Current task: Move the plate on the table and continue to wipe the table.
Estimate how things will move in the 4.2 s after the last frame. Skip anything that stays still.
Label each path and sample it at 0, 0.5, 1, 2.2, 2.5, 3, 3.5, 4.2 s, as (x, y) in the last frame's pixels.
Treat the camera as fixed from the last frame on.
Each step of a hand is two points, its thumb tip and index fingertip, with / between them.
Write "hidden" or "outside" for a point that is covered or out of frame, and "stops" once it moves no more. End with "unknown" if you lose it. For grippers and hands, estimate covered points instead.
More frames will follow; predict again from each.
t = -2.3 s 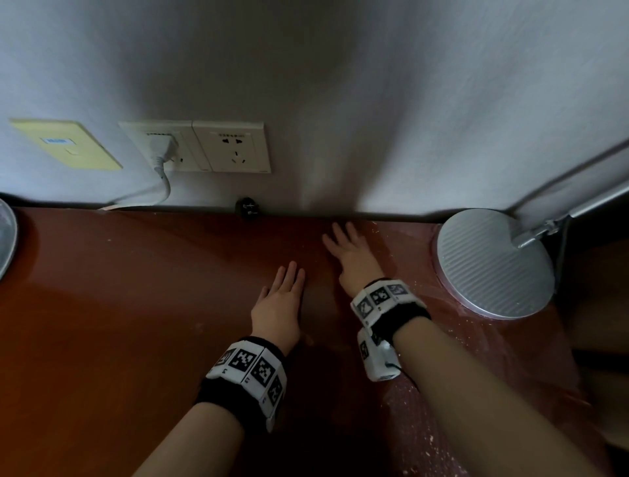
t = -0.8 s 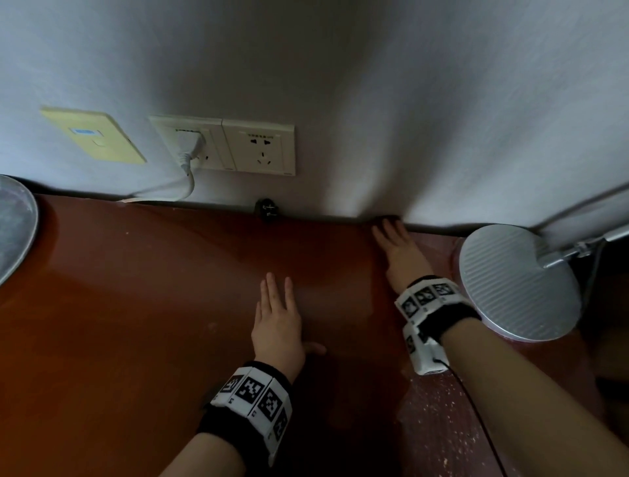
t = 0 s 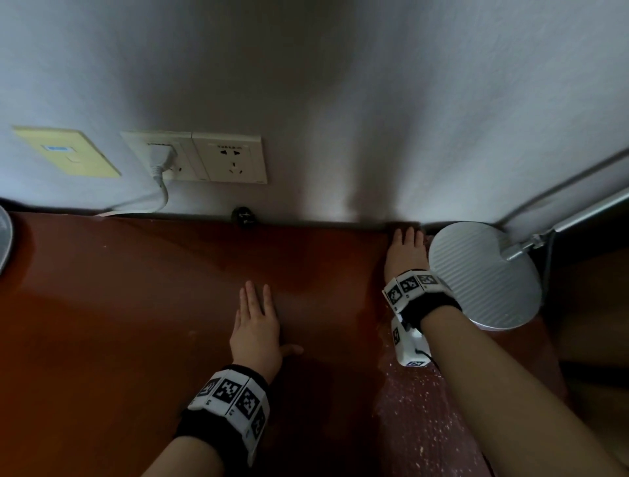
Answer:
small dark brown wiping cloth: (405, 232) (406, 234) (404, 258) (386, 328) (351, 289) (356, 306) (377, 400) (358, 429)
left hand: (303, 341)/(262, 278) (303, 341)/(261, 279) (305, 340)/(278, 278) (395, 371)/(400, 360) (356, 298)/(361, 281) (360, 322)/(372, 307) (379, 447)/(388, 429) (372, 465)/(388, 432)
right hand: (394, 247)/(399, 226) (399, 254)/(401, 231) (395, 288)/(391, 245) (429, 372)/(437, 316) (429, 372)/(434, 316) (429, 372)/(434, 318) (428, 428)/(429, 357) outside/(431, 455)

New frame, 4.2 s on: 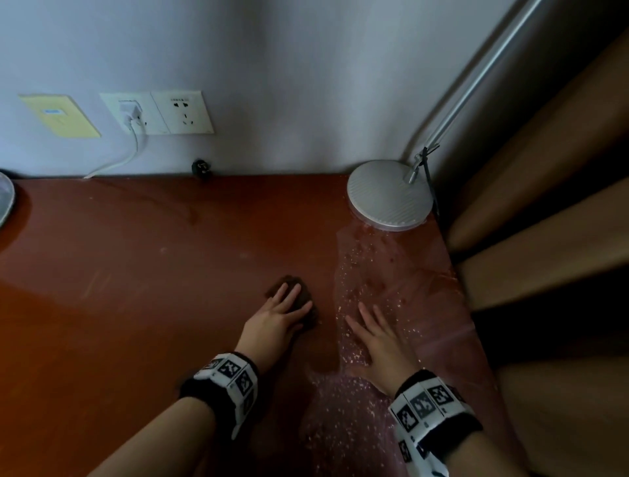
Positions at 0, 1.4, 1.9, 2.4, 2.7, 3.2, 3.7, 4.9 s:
small dark brown wiping cloth: (291, 298) (288, 476) (273, 476) (332, 468) (358, 453) (347, 443) (349, 409) (364, 348)
left hand: (301, 320)/(315, 300) outside outside/(271, 432) outside/(284, 427) outside/(285, 426) outside/(284, 427) (268, 462)/(286, 400) (268, 375)/(293, 352)
right hand: (344, 367)/(345, 309) (349, 453)/(361, 384) outside outside/(324, 471) outside/(343, 446) outside/(333, 426) (356, 460)/(334, 396) (382, 387)/(356, 332)

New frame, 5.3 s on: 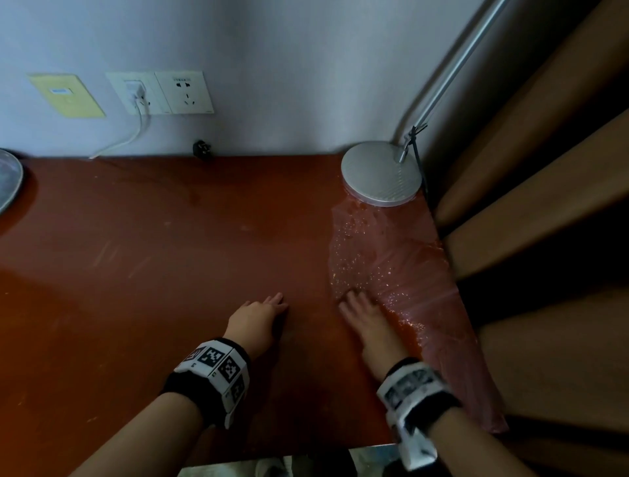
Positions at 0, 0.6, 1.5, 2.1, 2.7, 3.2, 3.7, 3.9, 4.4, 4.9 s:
small dark brown wiping cloth: (354, 301) (368, 265) (345, 238) (349, 223) (326, 221) (345, 200) (370, 210) (353, 217) (406, 215) (421, 210)
left hand: (270, 323)/(292, 294) (284, 319)/(296, 280) (278, 257)/(304, 237) (277, 250)/(305, 233) (305, 248)/(307, 214) (303, 253)/(307, 214) (304, 253)/(306, 214) (306, 254)/(307, 214) (305, 258)/(306, 217) (303, 239)/(305, 215)
right hand: (374, 336)/(343, 294) (383, 295)/(358, 253) (360, 264)/(332, 231) (361, 248)/(337, 214) (337, 241)/(312, 216) (348, 218)/(332, 193) (378, 230)/(361, 200) (363, 241)/(343, 210) (413, 240)/(396, 207) (428, 233)/(411, 200)

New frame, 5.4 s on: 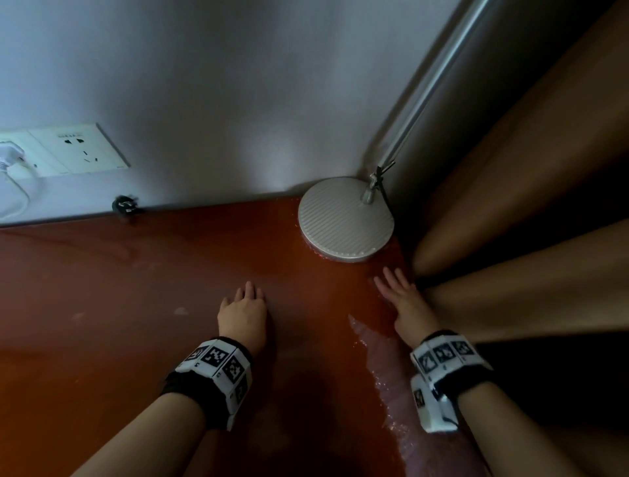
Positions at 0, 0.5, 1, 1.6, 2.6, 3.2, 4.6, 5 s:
small dark brown wiping cloth: (391, 282) (402, 304) (403, 322) (428, 341) (462, 434) outside outside outside
left hand: (254, 317)/(259, 278) (302, 379)/(305, 313) (305, 412)/(309, 333) (296, 447)/(307, 364) outside/(320, 444) outside/(319, 470) outside outside
right hand: (404, 316)/(375, 269) (409, 339)/(383, 290) (411, 353)/(385, 306) (442, 374)/(413, 322) outside/(443, 403) outside/(451, 464) outside outside

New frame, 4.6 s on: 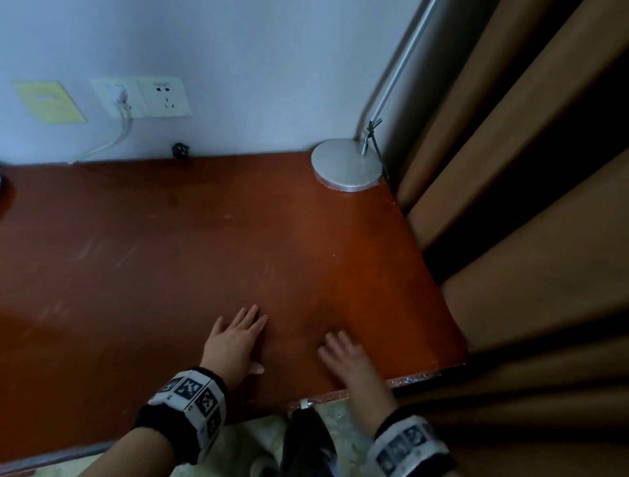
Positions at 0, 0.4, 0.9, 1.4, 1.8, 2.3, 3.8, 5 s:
small dark brown wiping cloth: (336, 345) (262, 377) (226, 396) (243, 302) (311, 242) (361, 242) (157, 224) (109, 232)
left hand: (264, 362)/(268, 305) (241, 364)/(251, 310) (188, 369)/(213, 321) (179, 341)/(210, 303) (181, 305)/(209, 269) (203, 272)/(219, 239) (120, 264)/(113, 219) (59, 280)/(44, 229)
right hand: (347, 386)/(321, 339) (281, 413)/(247, 380) (235, 430)/(205, 415) (258, 334)/(225, 302) (319, 268)/(297, 234) (359, 273)/(353, 230) (181, 239)/(142, 224) (138, 249)/(97, 236)

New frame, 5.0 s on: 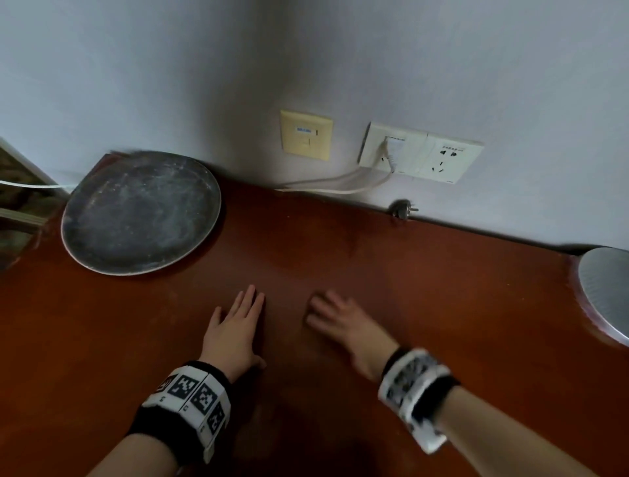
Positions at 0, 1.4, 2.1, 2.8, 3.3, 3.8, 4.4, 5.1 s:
small dark brown wiping cloth: (322, 308) (330, 388) (350, 386) (232, 297) (192, 290) (131, 354) (27, 475) outside
left hand: (268, 359)/(261, 285) (190, 418)/(238, 363) (176, 443)/(224, 392) (60, 382)/(94, 326) (10, 368)/(60, 313) (9, 360)/(59, 311) outside/(47, 366) outside
right hand: (351, 344)/(310, 310) (352, 429)/(310, 385) (376, 436)/(332, 378) (231, 330)/(220, 281) (201, 325)/(176, 287) (153, 390)/(114, 356) outside outside

